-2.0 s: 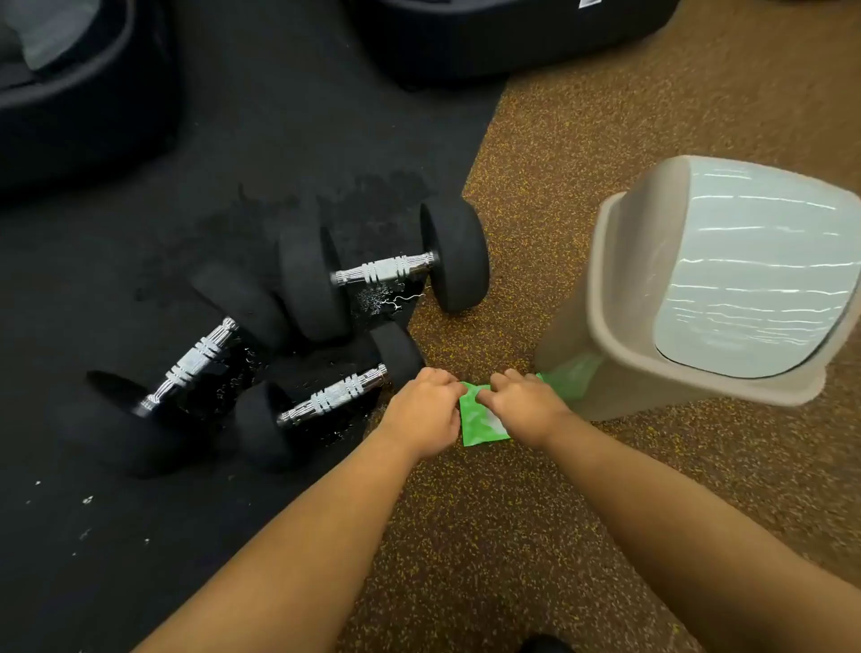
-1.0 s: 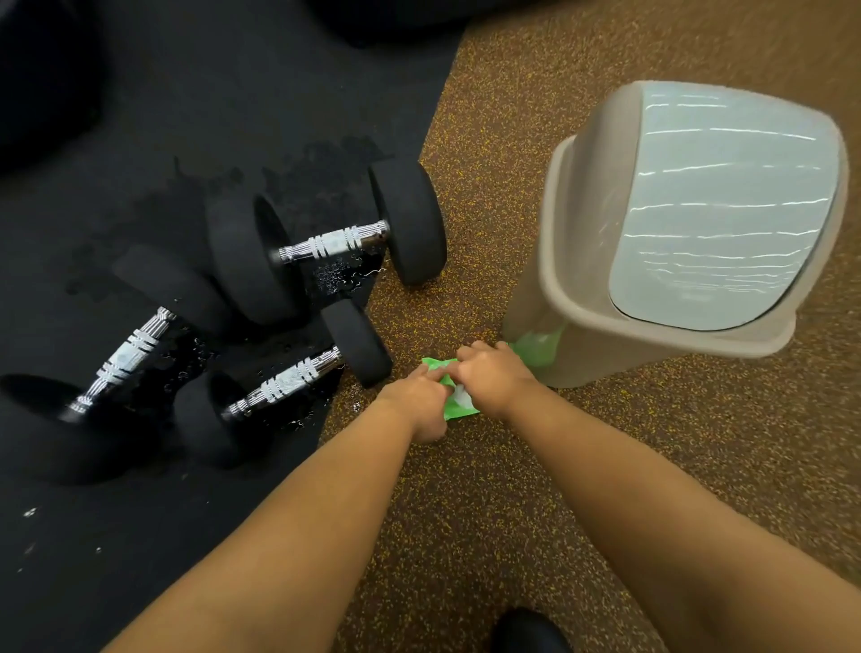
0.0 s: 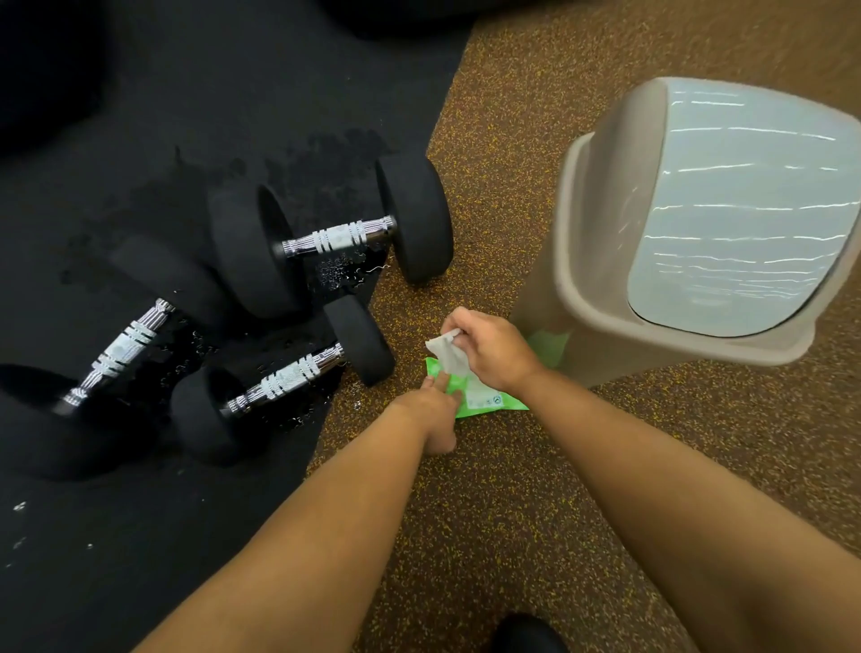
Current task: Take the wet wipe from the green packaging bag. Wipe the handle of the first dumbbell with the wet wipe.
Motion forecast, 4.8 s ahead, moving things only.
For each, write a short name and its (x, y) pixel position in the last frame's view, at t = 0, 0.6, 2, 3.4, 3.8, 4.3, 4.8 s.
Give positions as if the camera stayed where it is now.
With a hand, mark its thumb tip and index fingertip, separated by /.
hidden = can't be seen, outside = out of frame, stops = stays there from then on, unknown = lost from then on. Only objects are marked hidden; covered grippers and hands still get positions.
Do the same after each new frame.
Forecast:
white wet wipe: (449, 353) (440, 335) (286, 344) (243, 377) (240, 402) stops
left hand: (440, 431)/(461, 385) (441, 370)/(445, 363) (263, 339)/(267, 326) (203, 392)/(196, 366) stops
right hand: (457, 339)/(445, 338) (454, 314)/(432, 314) (283, 348)/(290, 315) (263, 383)/(245, 361) (258, 425)/(243, 391) (275, 422)/(262, 408) (272, 429)/(261, 423)

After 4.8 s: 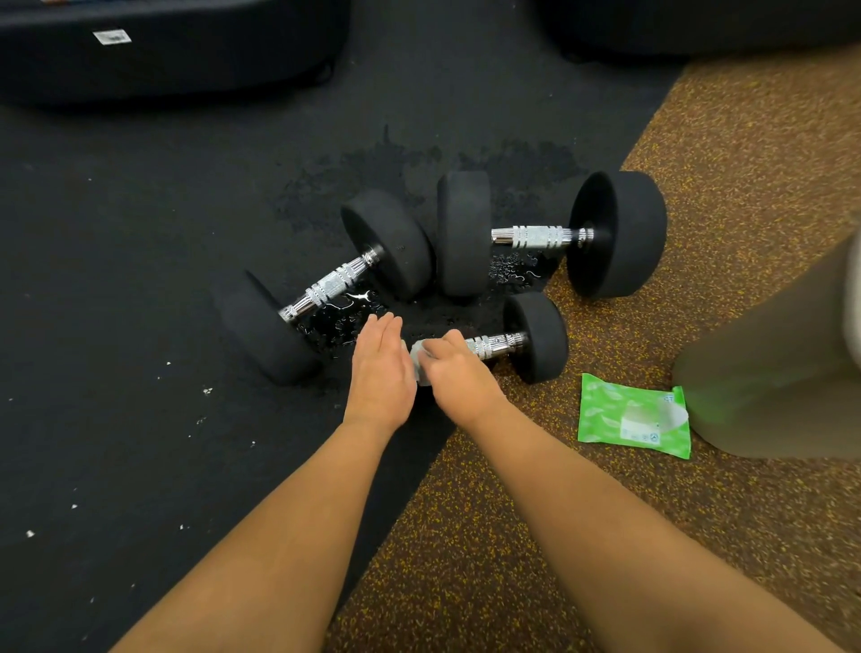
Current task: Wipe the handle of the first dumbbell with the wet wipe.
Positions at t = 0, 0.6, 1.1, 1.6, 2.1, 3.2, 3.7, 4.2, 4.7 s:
right hand: (438, 393)/(433, 385) (432, 365)/(426, 363) (430, 367)/(424, 364) (433, 366)/(425, 363) (444, 397)/(432, 363) (453, 388)/(441, 351) (445, 385)/(433, 347) (452, 394)/(441, 356) (441, 374)/(431, 344)

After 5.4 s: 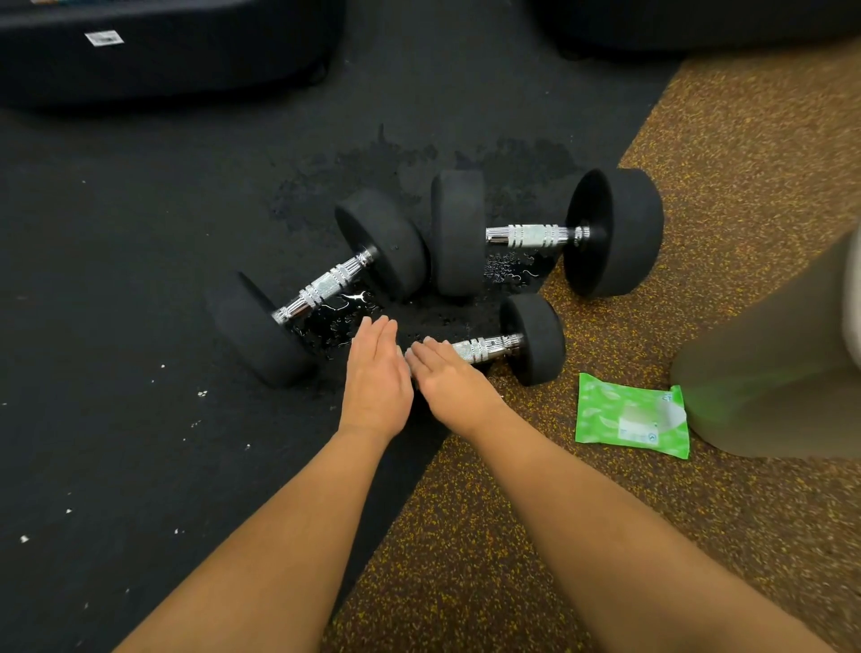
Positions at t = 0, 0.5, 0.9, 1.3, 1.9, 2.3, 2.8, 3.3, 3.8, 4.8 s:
white wet wipe: (412, 358) (412, 358) (418, 361) (425, 360) (420, 365) (419, 359) (422, 364) (428, 365) (425, 365) (413, 360)
right hand: (432, 386)/(419, 357) (428, 394)/(416, 360) (437, 396)/(420, 360) (444, 395)/(425, 357) (441, 387)/(414, 354) (433, 391)/(413, 359) (441, 393)/(415, 360) (449, 393)/(422, 357) (447, 387)/(420, 353) (425, 376)/(408, 343)

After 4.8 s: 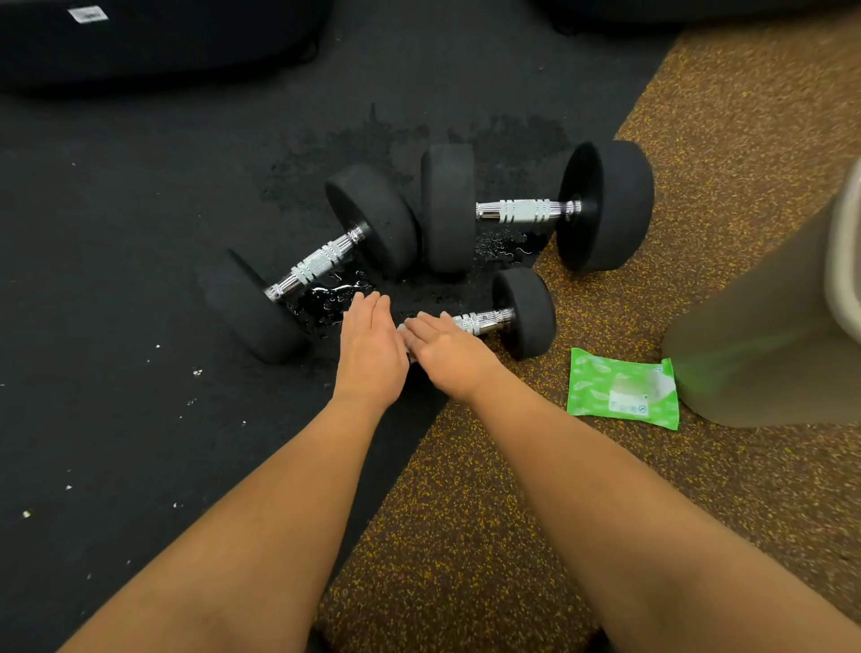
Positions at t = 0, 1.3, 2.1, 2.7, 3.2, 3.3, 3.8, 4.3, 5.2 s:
white wet wipe: (406, 335) (413, 337) (443, 325) (472, 280) (474, 263) (473, 264) (467, 278) (480, 319) (479, 313)
left hand: (390, 326)/(377, 293) (392, 326)/(379, 291) (394, 321)/(385, 291) (446, 307)/(442, 289) (501, 261)/(486, 252) (496, 265)/(484, 251) (453, 294)/(460, 263) (474, 334)/(477, 309) (477, 336)/(476, 306)
right hand: (418, 351)/(401, 319) (433, 366)/(406, 331) (458, 329)/(438, 292) (499, 294)/(478, 260) (501, 288)/(474, 261) (506, 291)/(478, 263) (512, 288)/(503, 260) (511, 292)/(506, 260) (510, 295)/(505, 262)

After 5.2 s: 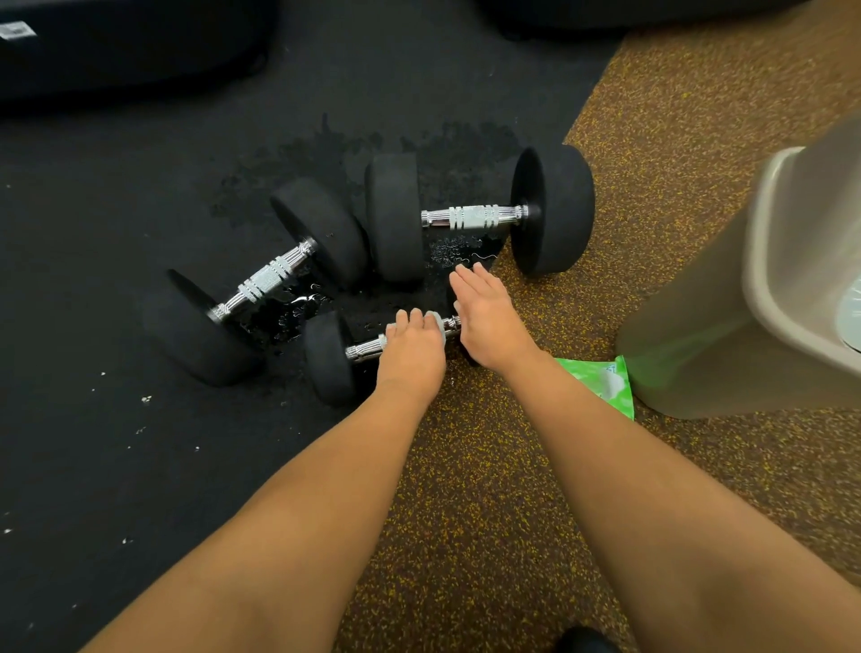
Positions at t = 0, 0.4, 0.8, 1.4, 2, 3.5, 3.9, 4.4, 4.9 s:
white wet wipe: (432, 322) (426, 327) (446, 322) (441, 313) (435, 325) (446, 320) (451, 317) (444, 313) (438, 314)
left hand: (431, 346)/(428, 315) (420, 349)/(425, 307) (443, 340)/(447, 313) (440, 337)/(439, 309) (433, 346)/(437, 308) (435, 328)/(436, 318) (445, 342)/(454, 308) (447, 348)/(454, 307) (447, 349)/(450, 308)

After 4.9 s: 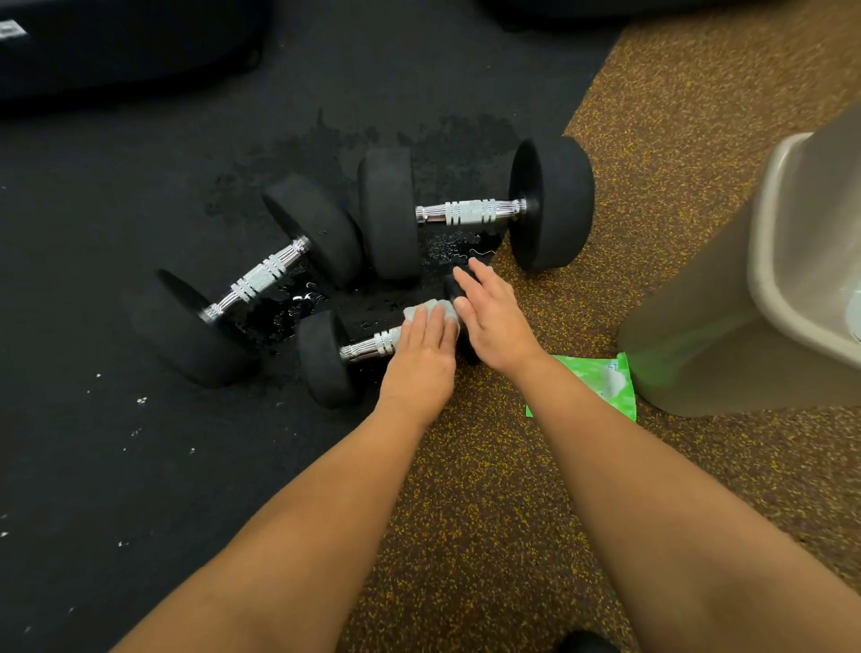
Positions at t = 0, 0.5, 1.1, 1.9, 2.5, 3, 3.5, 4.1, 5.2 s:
left hand: (443, 348)/(446, 305) (436, 350)/(440, 309) (421, 364)/(433, 322) (427, 364)/(441, 322) (424, 353)/(434, 308) (445, 330)/(447, 315) (440, 322)/(439, 313) (445, 335)/(443, 314) (452, 346)/(450, 301)

